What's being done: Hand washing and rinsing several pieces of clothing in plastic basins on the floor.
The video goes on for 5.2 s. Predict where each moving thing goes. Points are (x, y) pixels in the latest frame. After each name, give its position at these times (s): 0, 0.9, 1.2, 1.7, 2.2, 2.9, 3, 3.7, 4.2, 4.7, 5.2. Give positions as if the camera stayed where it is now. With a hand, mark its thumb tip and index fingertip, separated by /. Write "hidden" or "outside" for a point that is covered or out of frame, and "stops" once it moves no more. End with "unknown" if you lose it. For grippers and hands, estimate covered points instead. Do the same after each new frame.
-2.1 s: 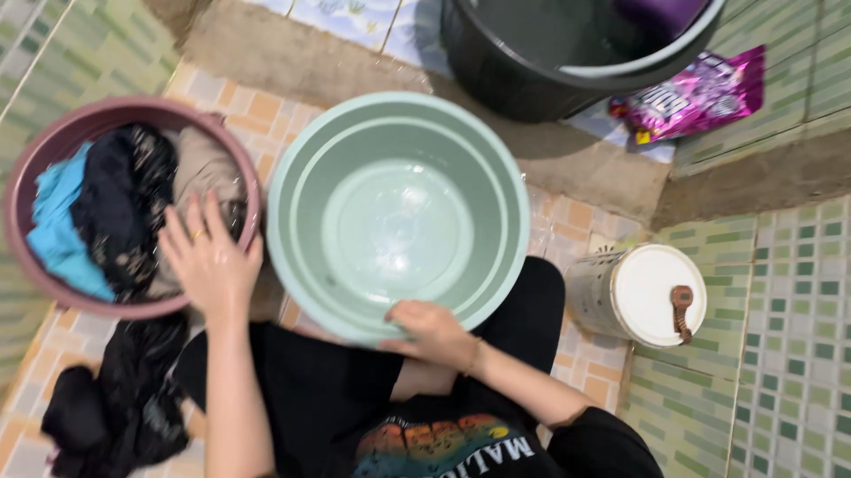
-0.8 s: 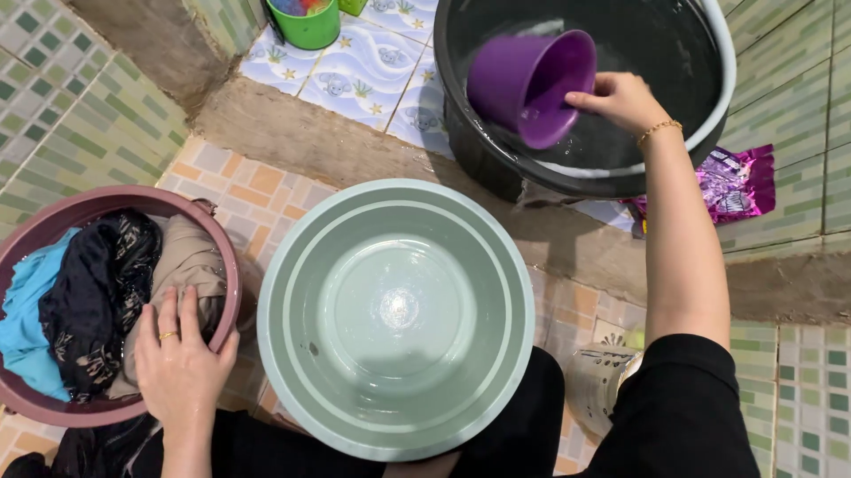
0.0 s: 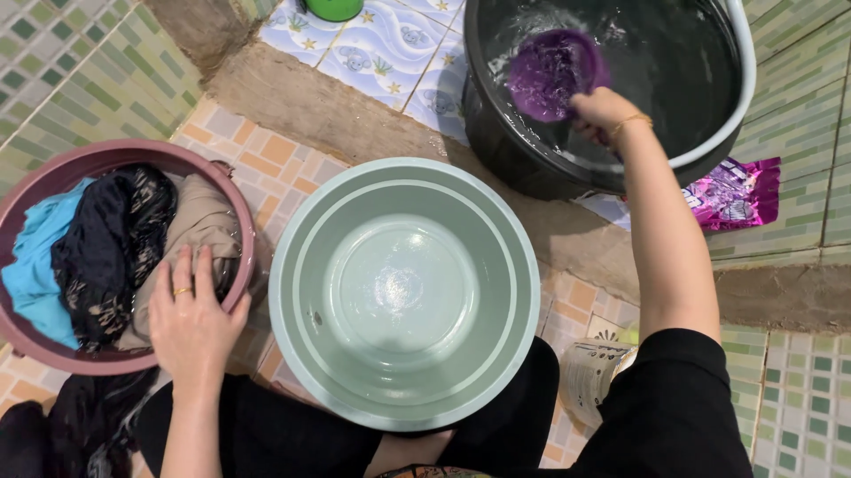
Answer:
purple plastic water dipper: (556, 76) (600, 135) (575, 164) (545, 175) (601, 99) (584, 66) (598, 65) (571, 151) (541, 170) (641, 73) (586, 82)
mauve plastic bucket: (122, 256) (111, 257) (108, 253) (104, 259) (109, 255) (108, 267) (108, 267) (106, 263) (107, 255) (98, 258) (106, 257)
right hand: (572, 101)/(581, 114) (622, 124)/(635, 153) (606, 152)/(613, 171) (586, 198)/(622, 192) (593, 136)/(632, 121) (589, 93)/(593, 109) (598, 92)/(610, 114) (582, 180)/(600, 173) (545, 224)/(589, 211) (622, 128)/(661, 92) (599, 96)/(597, 113)

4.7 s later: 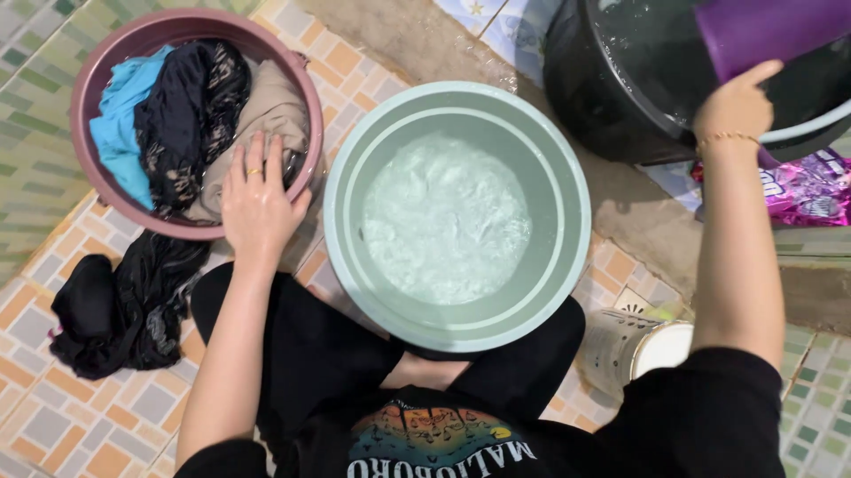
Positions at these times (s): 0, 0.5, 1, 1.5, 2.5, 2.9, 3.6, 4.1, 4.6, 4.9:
purple plastic water dipper: (771, 32) (705, 31) (718, 85) (655, 110) (724, 53) (731, 47) (703, 102) (645, 108) (726, 52) (680, 46)
right hand: (724, 97)/(785, 60) (712, 53)/(704, 72) (714, 107)/(712, 139) (661, 156)/(693, 142) (687, 96)/(744, 76) (737, 55)/(730, 80) (701, 143)/(714, 145) (635, 177)/(690, 171) (702, 99)/(748, 74) (656, 83)/(683, 87)

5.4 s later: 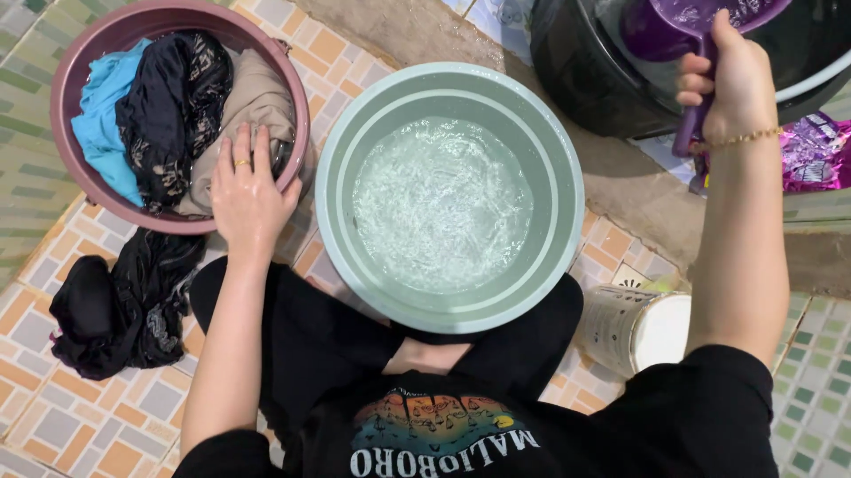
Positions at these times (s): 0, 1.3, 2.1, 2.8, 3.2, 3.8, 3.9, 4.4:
purple plastic water dipper: (698, 21) (628, 70) (672, 1) (673, 36) (618, 49) (732, 20) (752, 20) (683, 23)
right hand: (723, 12)/(707, 42) (626, 129)/(668, 104) (684, 14)/(684, 30) (675, 65)/(678, 71) (628, 104)/(668, 91) (720, 58)/(773, 17) (722, 56)/(780, 12) (705, 19)/(697, 39)

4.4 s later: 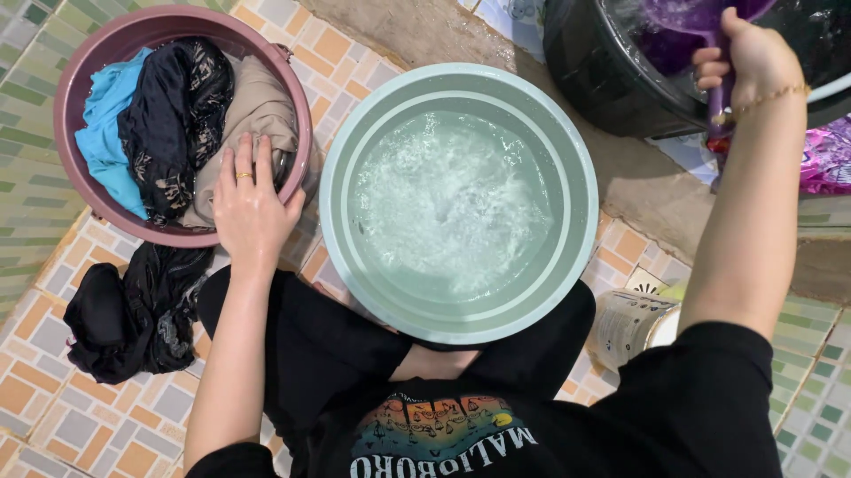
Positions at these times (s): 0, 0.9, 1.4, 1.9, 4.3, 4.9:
purple plastic water dipper: (698, 19) (672, 65) (685, 74) (758, 49) (708, 72) hidden
mint green plastic basin: (459, 203) (459, 203) (459, 203) (459, 203) (459, 203) (518, 168)
mauve plastic bucket: (183, 126) (185, 126) (185, 126) (187, 128) (219, 142) (256, 63)
left hand: (296, 191)/(262, 138) (295, 187)/(264, 136) (295, 187)/(263, 138) (296, 189)/(265, 138) (328, 209)/(308, 201) (324, 136)/(298, 140)
right hand: (721, 15)/(712, 36) (689, 92)/(706, 81) (657, 106)/(731, 81) (715, 78)/(770, 57) (673, 171)/(690, 171) (476, 226)/(487, 228)

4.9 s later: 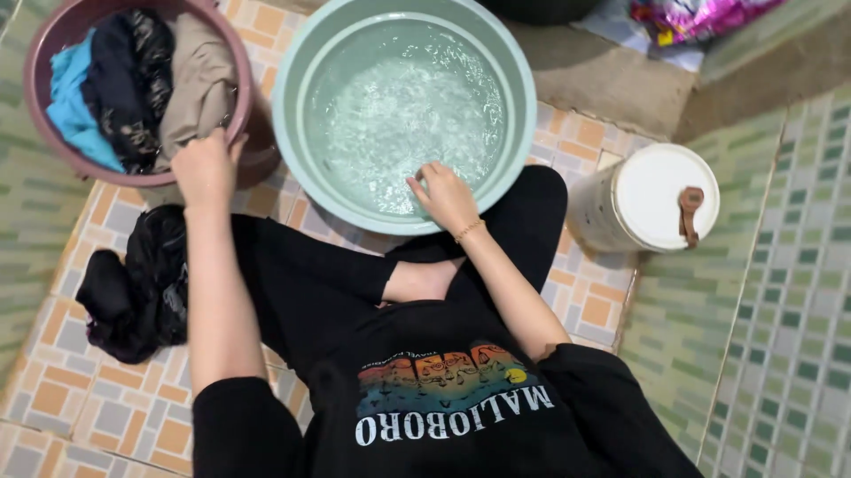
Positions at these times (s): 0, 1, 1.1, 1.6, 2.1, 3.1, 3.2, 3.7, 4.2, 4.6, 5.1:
mint green plastic basin: (404, 106) (433, 84) (434, 85) (418, 98) (414, 110) (426, 95) stops
mauve plastic bucket: (138, 80) (190, 104) stops
dark navy patterned garment: (130, 86) (130, 86) (130, 86) (172, 79) (192, 103) (85, 74) (35, 69) (90, 98) outside (60, 169) (168, 185)
beige garment: (199, 82) (199, 82) (199, 82) (199, 82) (199, 82) (199, 82) (199, 82) (199, 82) (199, 82) (199, 82) (185, 117)
left hand: (246, 136)/(223, 147) (218, 152)/(200, 163) (179, 113)/(140, 106) (198, 100)/(136, 70) (218, 117)/(175, 109) (164, 82)/(143, 60) (143, 88)/(112, 65) (241, 158)/(166, 131) (180, 175)/(158, 151) (216, 189)/(210, 170) (251, 165)/(254, 166)
right hand: (409, 180)/(422, 180) (423, 173)/(433, 178) (424, 176)/(434, 180) (426, 185)/(433, 187) (434, 181)/(444, 184) (226, 108)/(212, 55) (210, 85)/(188, 22) (232, 79)/(228, 42) (249, 201)/(241, 179) (300, 202)/(286, 197) (240, 174)/(244, 171)

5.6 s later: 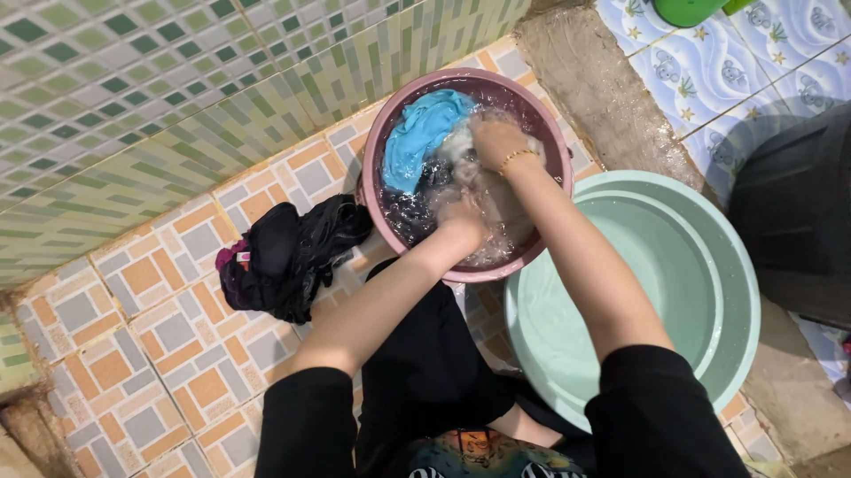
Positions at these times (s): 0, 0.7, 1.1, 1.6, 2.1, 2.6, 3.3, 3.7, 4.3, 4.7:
cream floral cloth: (472, 143) (520, 73) (548, 84) (548, 70) (474, 179) (486, 149) (475, 160) (474, 151) (479, 152) (471, 159)
left hand: (495, 229)/(476, 184) (509, 113)/(419, 33) (515, 80)/(508, 31) (468, 104)/(443, 47) (443, 186)/(455, 149) (451, 173)/(450, 127) (451, 176)/(445, 141) (458, 165)/(448, 138) (445, 174)/(445, 126) (455, 163)/(455, 150)
right hand: (486, 145)/(482, 130) (536, 72)/(532, 11) (516, 104)/(554, 44) (590, 49)/outside (483, 178)/(482, 147) (488, 155)/(485, 127) (477, 176)/(483, 138) (467, 156)/(471, 136) (473, 166)/(479, 128) (462, 175)/(467, 140)

